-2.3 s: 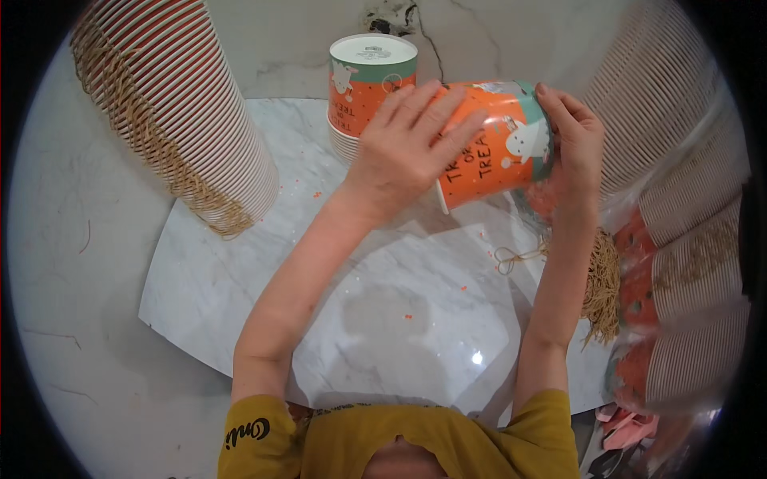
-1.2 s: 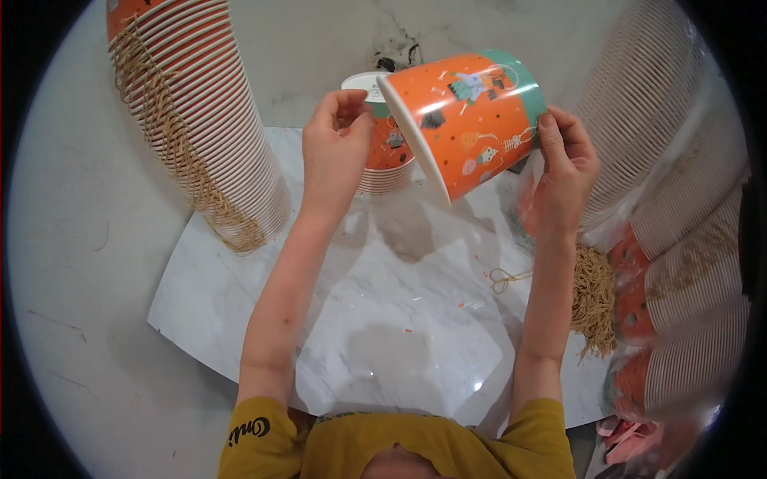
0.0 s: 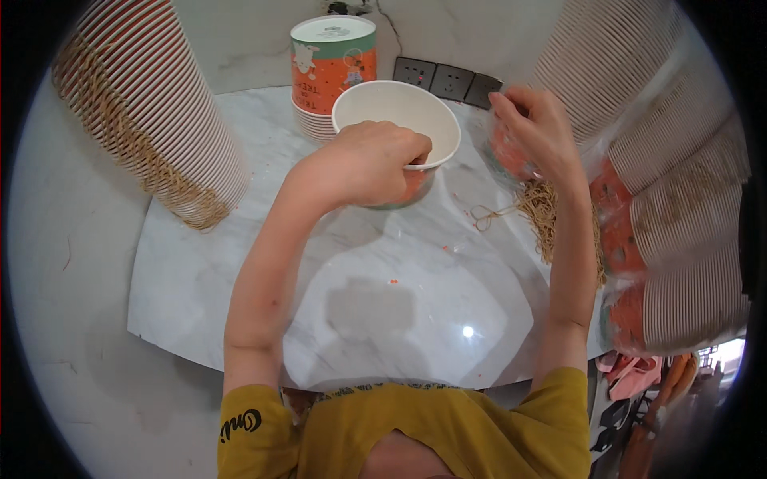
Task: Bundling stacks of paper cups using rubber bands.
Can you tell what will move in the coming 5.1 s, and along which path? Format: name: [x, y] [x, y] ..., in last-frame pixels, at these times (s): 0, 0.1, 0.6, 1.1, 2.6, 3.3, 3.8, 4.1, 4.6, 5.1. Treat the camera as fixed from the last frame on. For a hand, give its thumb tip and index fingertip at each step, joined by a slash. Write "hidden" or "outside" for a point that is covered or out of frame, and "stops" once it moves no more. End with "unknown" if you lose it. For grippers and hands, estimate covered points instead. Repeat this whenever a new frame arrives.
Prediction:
orange Halloween paper bucket: [398, 138] [395, 136] [390, 146] [384, 151] stops
strand of tan twine: [488, 216] [488, 216] [488, 216] [481, 215] [492, 211] [429, 230] [423, 257] [394, 266] stops
left hand: [403, 173]/[403, 169] [401, 170]/[402, 164] [389, 170]/[391, 162] [377, 216]/[388, 195] [449, 216]/[446, 223] [340, 232]/[342, 237] [360, 257]/[366, 253] [343, 251]/[349, 254] [335, 241]/[337, 215] [366, 266]/[367, 270]
right hand: [498, 98]/[508, 117] [504, 121]/[514, 138] [504, 201]/[506, 200] [491, 209]/[495, 207] [519, 201]/[519, 195] [537, 204]/[535, 192] [363, 288]/[347, 245] [397, 235]/[393, 236] [394, 241]/[390, 238] [410, 249]/[408, 245]

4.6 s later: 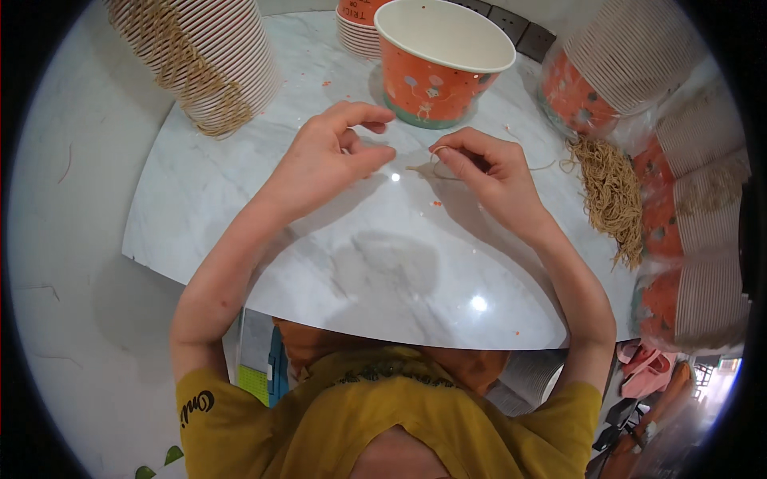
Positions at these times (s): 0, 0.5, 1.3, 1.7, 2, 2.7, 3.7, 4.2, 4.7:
strand of tan twine: [449, 175] [449, 173] [466, 172] [462, 171] [459, 171] [472, 179] [469, 173] stops
left hand: [375, 148]/[381, 121] [410, 177]/[410, 185] [402, 155]/[400, 165] [395, 144]/[408, 149] [395, 150]/[405, 155] [450, 126]/[458, 123] [455, 65]/[459, 60] [464, 77]/[460, 69] [461, 82]/[466, 68]
right hand: [445, 155]/[440, 153] [464, 166]/[461, 161] [545, 433]/[524, 433] outside outside [466, 137]/[457, 126] [494, 81]/[489, 90] [484, 81]/[480, 87] [485, 83]/[480, 93]

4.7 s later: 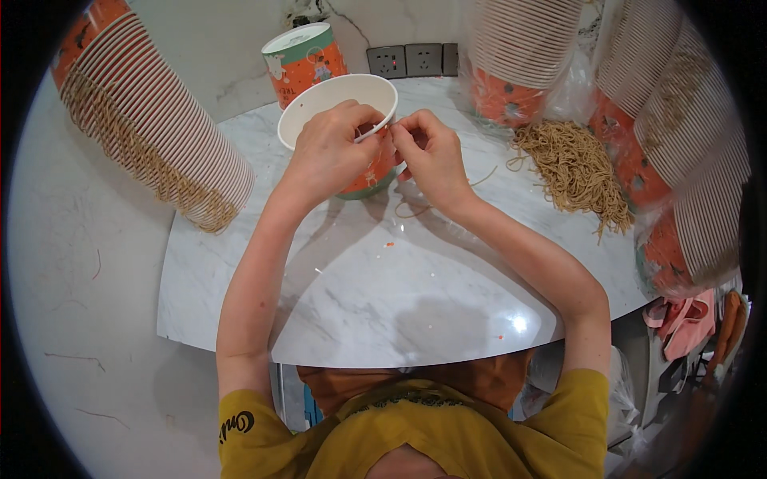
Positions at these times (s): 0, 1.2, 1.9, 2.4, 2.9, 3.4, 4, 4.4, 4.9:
orange Halloween paper bucket: [344, 132] [332, 138] [315, 127] [311, 136] [306, 148] [302, 146] [294, 162] stops
strand of tan twine: [410, 210] [406, 208] [405, 207] [408, 202] [404, 202] [407, 196] [397, 189] [387, 189] [387, 185]
left hand: [371, 138]/[375, 123] [373, 135]/[372, 142] [363, 133]/[363, 136] [372, 137]/[380, 134] [373, 141]/[378, 140] [361, 134]/[359, 139] [336, 113]/[338, 118] [339, 112]/[337, 119] [359, 183]/[355, 180]
right hand: [395, 129]/[397, 138] [385, 137]/[388, 146] [385, 144]/[379, 135] [394, 136]/[389, 140] [391, 139]/[388, 145] [394, 137]/[386, 144] [388, 150]/[376, 159] [373, 157]/[362, 172] [372, 157]/[369, 172]

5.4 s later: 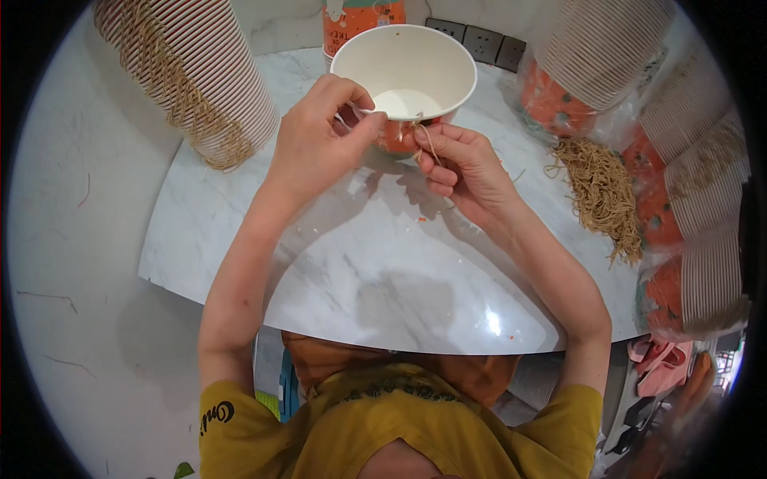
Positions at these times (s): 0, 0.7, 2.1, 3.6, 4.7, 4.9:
strand of tan twine: [435, 158] [426, 156] [414, 151] [385, 114] [402, 149] [405, 135]
left hand: [375, 121]/[367, 103] [423, 128]/[422, 128] [403, 133]/[404, 136] [380, 121]/[377, 112] [385, 122]/[386, 131] [387, 122]/[392, 131]
right hand: [425, 132]/[415, 143] [419, 141]/[415, 152] [424, 146]/[419, 136] [396, 117]/[397, 111] [417, 123]/[417, 115] [416, 136]/[412, 129]

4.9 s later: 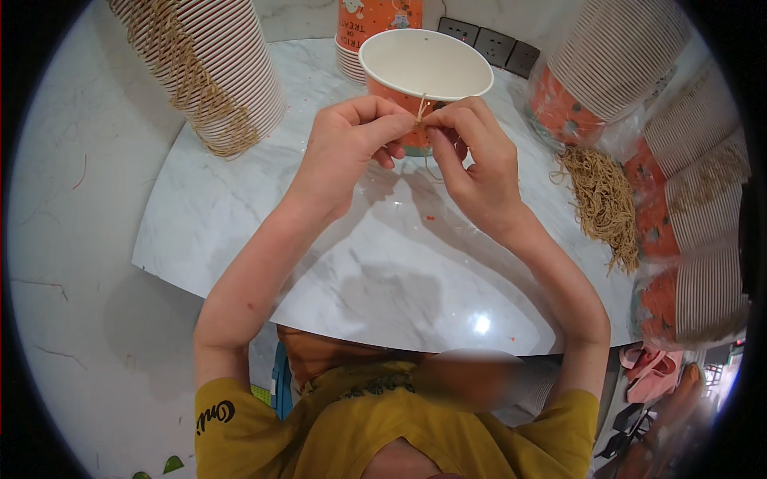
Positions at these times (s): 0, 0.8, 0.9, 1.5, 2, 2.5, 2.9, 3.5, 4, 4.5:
strand of tan twine: [423, 132] [423, 129] [424, 129] [425, 139] [424, 141] [422, 140] [422, 144] [419, 149] [429, 145] [424, 150]
left hand: [406, 118]/[409, 127] [413, 122]/[421, 129] [411, 123]/[418, 131] [415, 128]/[415, 146] [424, 122]/[425, 118] [417, 117]/[413, 124] [414, 117]/[410, 124] [407, 110]/[404, 121] [426, 136]/[423, 141] [417, 129]/[414, 136]
right hand: [433, 134]/[431, 126] [434, 133]/[428, 132] [433, 133]/[424, 135] [436, 141]/[428, 147] [426, 145]/[424, 154] [425, 147]/[425, 159] [422, 150]/[421, 161] [419, 160]/[417, 170] stops

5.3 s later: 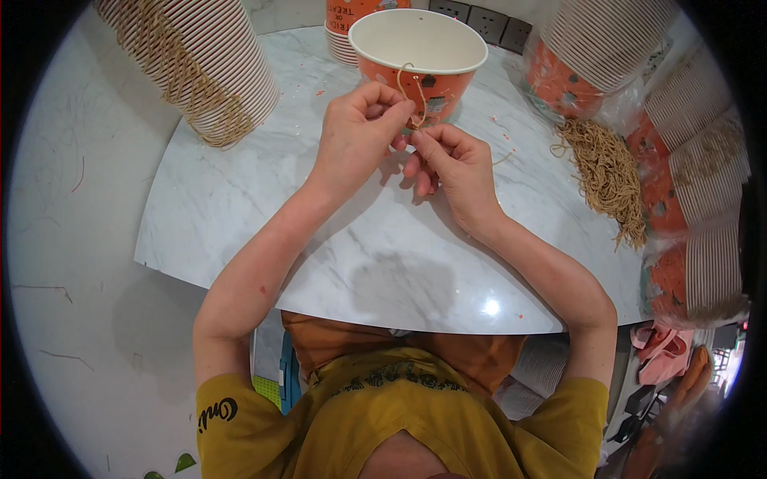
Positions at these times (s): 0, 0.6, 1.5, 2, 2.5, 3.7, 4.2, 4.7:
strand of tan twine: [417, 125] [416, 124] [408, 134] [417, 129] [412, 146] [403, 144] [400, 146] [402, 151]
left hand: [410, 105]/[408, 112] [411, 105]/[406, 113] [400, 103]/[395, 109] [399, 108]/[406, 111] [401, 150]/[406, 148] [411, 129]/[399, 137] [392, 144]/[384, 155] [401, 144]/[394, 148]
right hand: [418, 134]/[410, 149] [414, 137]/[409, 152] [411, 149]/[408, 163] [413, 149]/[408, 153] [403, 164]/[402, 179] [401, 174]/[398, 169] [397, 178]/[397, 176] [399, 182]/[399, 178]

